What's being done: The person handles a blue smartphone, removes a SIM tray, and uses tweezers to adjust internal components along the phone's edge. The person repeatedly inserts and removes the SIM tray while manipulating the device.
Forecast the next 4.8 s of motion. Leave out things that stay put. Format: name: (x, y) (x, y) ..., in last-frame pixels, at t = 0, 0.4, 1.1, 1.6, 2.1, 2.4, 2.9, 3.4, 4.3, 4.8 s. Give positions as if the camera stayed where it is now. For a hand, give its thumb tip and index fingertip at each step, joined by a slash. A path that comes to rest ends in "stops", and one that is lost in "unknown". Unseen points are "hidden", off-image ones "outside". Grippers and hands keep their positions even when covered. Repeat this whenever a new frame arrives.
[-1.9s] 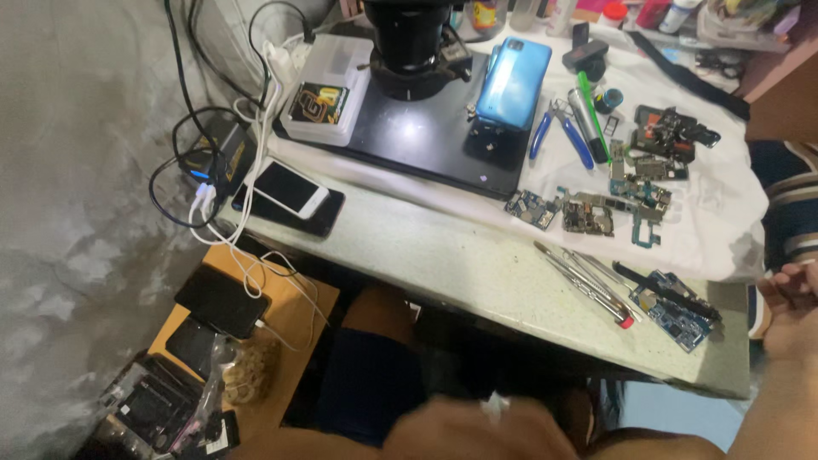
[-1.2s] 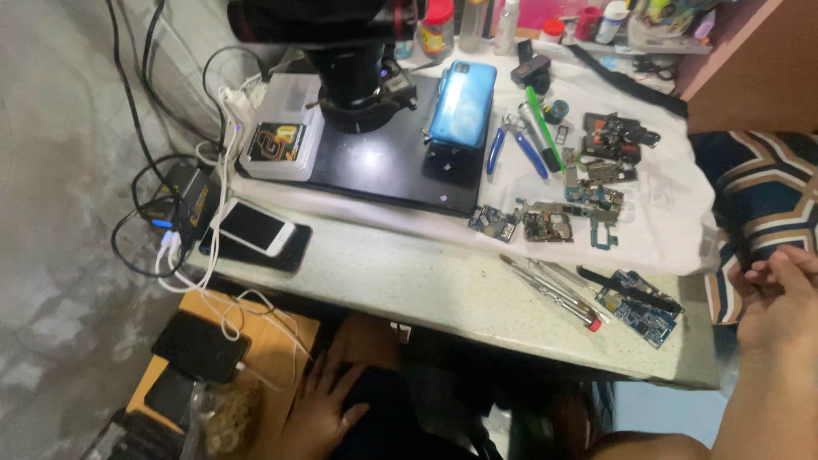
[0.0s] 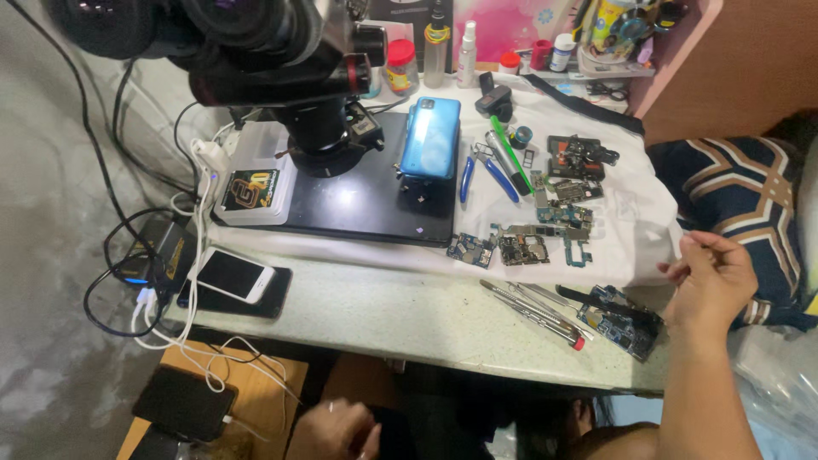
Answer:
blue realme smartphone: (431, 137) (431, 137) (429, 140) (486, 257) (495, 324) (490, 266) (492, 281) (494, 280) (516, 285) (661, 241)
left hand: (373, 427)/(357, 429) (421, 195)/(411, 184) (446, 172)/(424, 144) (405, 282)/(446, 274) (437, 377)/(479, 338) (469, 319)/(446, 267) (445, 300)/(451, 290) (449, 309)/(455, 295) (483, 357)/(506, 319) (477, 329)/(488, 321)
right hand: (689, 241)/(697, 242) (673, 238)/(686, 237) (656, 238)/(664, 236) (546, 272)/(550, 242) (528, 296)/(518, 271) (523, 273)/(488, 258) (521, 274)/(499, 270) (524, 267)/(501, 266) (526, 264)/(495, 253) (691, 241)/(633, 203)

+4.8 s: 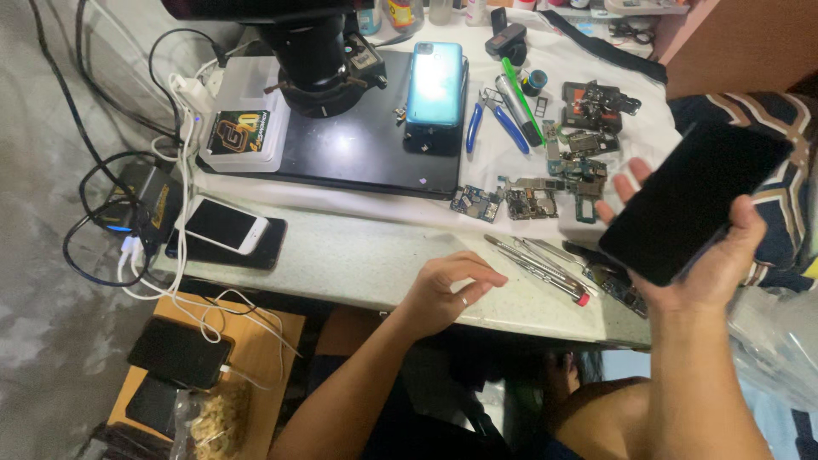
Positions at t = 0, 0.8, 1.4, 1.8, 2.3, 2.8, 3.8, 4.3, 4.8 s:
blue realme smartphone: (694, 202) (615, 220) (798, 302) (799, 302) (725, 256) (600, 264) (592, 268) stops
left hand: (489, 288)/(502, 280) (499, 296)/(502, 290) (504, 284)/(505, 278) (481, 244)/(498, 241) (514, 237)/(512, 240) (527, 234)/(523, 237) (526, 239)/(524, 233) (494, 251)/(487, 243) (482, 259)/(475, 256)
right hand: (741, 201)/(672, 159) (653, 219)/(629, 210) outside outside (730, 231)/(690, 261) (609, 226)/(579, 258) (609, 227)/(572, 258) (598, 228)/(569, 262) (601, 223)/(566, 258)

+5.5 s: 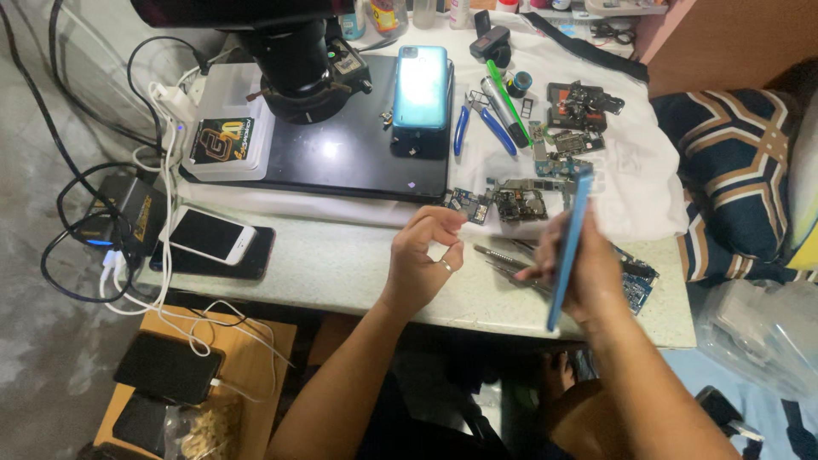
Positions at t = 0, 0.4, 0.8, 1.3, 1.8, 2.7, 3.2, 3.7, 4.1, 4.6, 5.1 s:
blue realme smartphone: (569, 250) (696, 224) (702, 228) (596, 244) (677, 226) (548, 252) (501, 275) (503, 275) (498, 275) (490, 270) (487, 270)
left hand: (460, 246)/(450, 247) (511, 315)/(513, 306) (547, 291)/(542, 284) (536, 288)/(533, 279) (541, 297)/(536, 288) (485, 252)/(486, 248) (475, 255)/(469, 256) (491, 251)/(484, 251) (487, 251)/(480, 252) (480, 248)/(467, 248) (464, 244)/(463, 240)
right hand: (593, 204)/(557, 233) (695, 199)/(662, 226) (704, 203)/(669, 229) (627, 202)/(587, 233) (699, 197)/(648, 222) (578, 217)/(540, 244) (522, 238)/(492, 264) (524, 240)/(498, 260) (522, 242)/(496, 259) (503, 247)/(482, 246) (491, 249)/(482, 244)

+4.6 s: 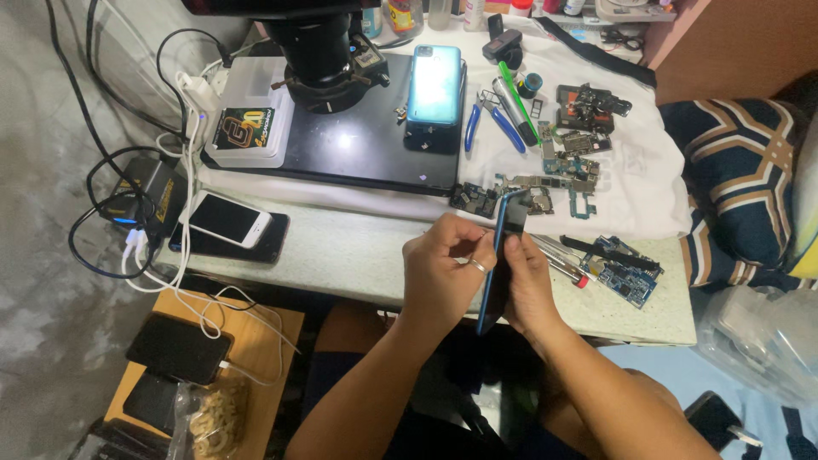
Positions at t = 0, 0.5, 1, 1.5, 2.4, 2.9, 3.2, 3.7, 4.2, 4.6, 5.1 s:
blue realme smartphone: (500, 262) (497, 261) (491, 261) (486, 260) (470, 259) (472, 264) (473, 271) stops
left hand: (491, 235)/(478, 235) (476, 230)/(475, 227) (467, 223)/(466, 221) (394, 167)/(393, 165) (429, 222)/(436, 209) (425, 225)/(421, 205) (427, 229)/(424, 204) (425, 230)/(435, 209) (429, 227)/(437, 206) stops
right hand: (513, 238)/(492, 238) (501, 241)/(492, 237) (490, 240)/(488, 238) (487, 238)/(478, 234) (472, 242)/(467, 234) (472, 250)/(467, 240) (471, 260)/(469, 245) (468, 254)/(466, 241) (470, 255)/(469, 243) stops

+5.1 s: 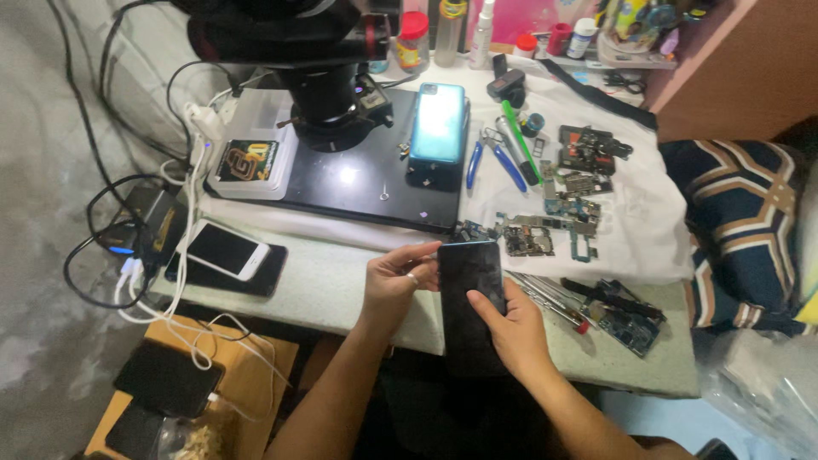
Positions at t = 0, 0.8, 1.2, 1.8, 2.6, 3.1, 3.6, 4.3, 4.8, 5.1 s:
SIM tray: hidden hidden hidden (427, 270) (382, 262) (365, 270) stops
left hand: (431, 266)/(436, 247) (431, 264)/(437, 245) (427, 263)/(436, 252) (420, 263)/(431, 250) (377, 260)/(379, 251) (363, 268)/(359, 254) (364, 269)/(360, 259) stops
right hand: (472, 298)/(471, 278) (477, 284)/(473, 274) stops

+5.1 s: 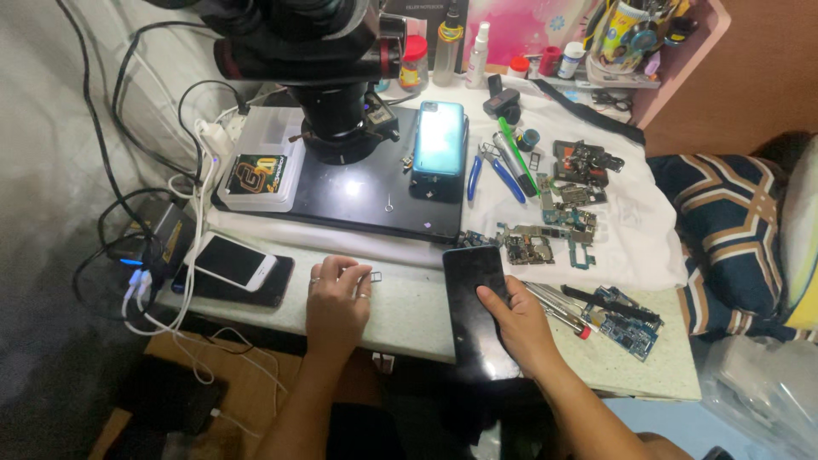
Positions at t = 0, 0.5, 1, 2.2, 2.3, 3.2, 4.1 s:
blue realme smartphone: (482, 313) (485, 310) (488, 316) (493, 311) (491, 319) (482, 297) (521, 293)
left hand: (369, 276)/(366, 267) (375, 277)/(373, 268) (453, 279)/(455, 267) (455, 285)/(457, 276) (457, 280)/(459, 271) (457, 278)/(460, 251) (469, 304)/(481, 291)
right hand: (481, 288)/(474, 282) (484, 288)/(477, 280) (489, 292)/(480, 284) (493, 293)/(487, 284) (490, 289)/(483, 277) (499, 280)/(505, 264) (554, 274)/(489, 264)

